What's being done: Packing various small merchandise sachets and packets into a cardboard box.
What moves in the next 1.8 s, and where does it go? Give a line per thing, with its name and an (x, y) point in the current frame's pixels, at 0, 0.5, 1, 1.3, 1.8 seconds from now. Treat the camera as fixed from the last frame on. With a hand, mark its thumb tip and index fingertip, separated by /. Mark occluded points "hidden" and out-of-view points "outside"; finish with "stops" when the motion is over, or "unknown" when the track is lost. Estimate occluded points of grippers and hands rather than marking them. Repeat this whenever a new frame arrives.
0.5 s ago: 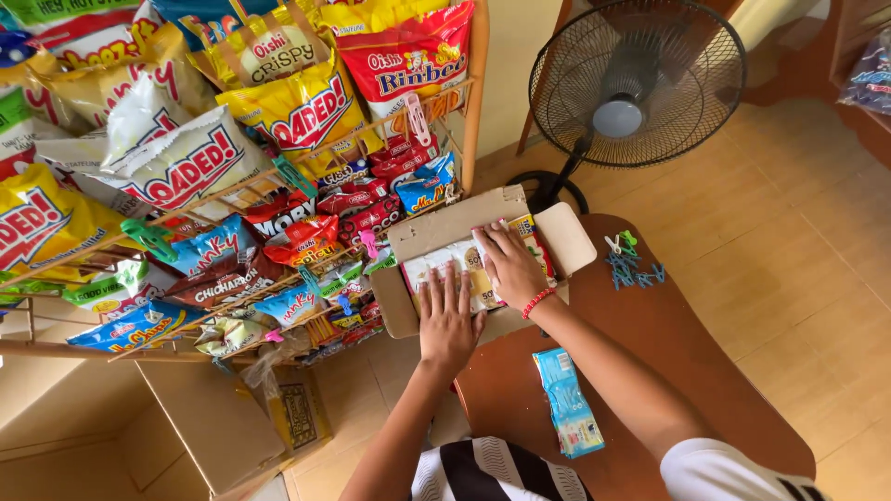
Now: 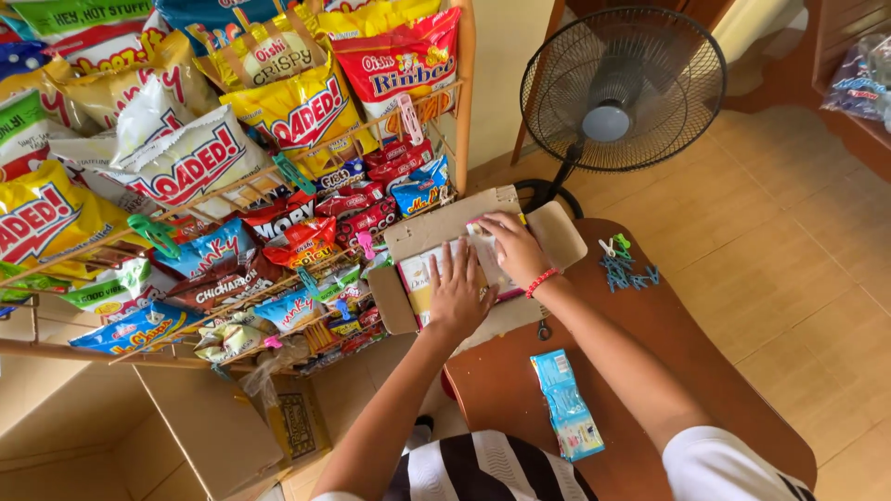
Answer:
right hand: (497, 243)/(481, 221) (496, 245)/(482, 226) (498, 244)/(480, 224) (508, 241)/(500, 213) (503, 246)/(500, 217)

